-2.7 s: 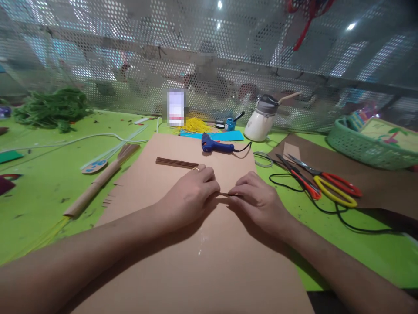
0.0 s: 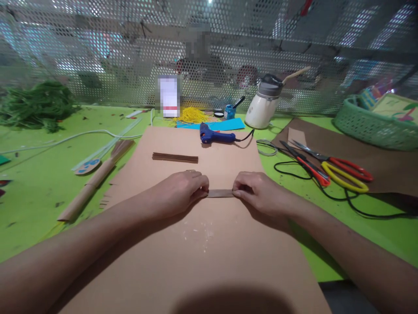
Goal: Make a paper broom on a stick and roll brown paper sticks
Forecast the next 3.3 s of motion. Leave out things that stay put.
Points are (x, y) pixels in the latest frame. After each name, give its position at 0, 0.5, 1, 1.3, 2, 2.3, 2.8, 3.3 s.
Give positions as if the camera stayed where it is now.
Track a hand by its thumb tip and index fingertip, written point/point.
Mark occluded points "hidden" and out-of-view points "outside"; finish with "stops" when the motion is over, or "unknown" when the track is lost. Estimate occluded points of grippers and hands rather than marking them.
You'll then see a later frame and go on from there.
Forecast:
left hand: (206, 191)/(205, 197) (199, 190)/(197, 198) (201, 195)/(207, 201) (202, 196)/(204, 204) (198, 199)/(206, 202) (190, 203)/(192, 209) (207, 197)/(203, 205) (206, 192)/(207, 200)
right hand: (236, 191)/(237, 196) (241, 190)/(242, 194) (235, 193)/(232, 197) (232, 201)/(221, 197) (249, 204)/(233, 199) (255, 204)/(238, 199) (233, 197)/(236, 204) (235, 192)/(234, 200)

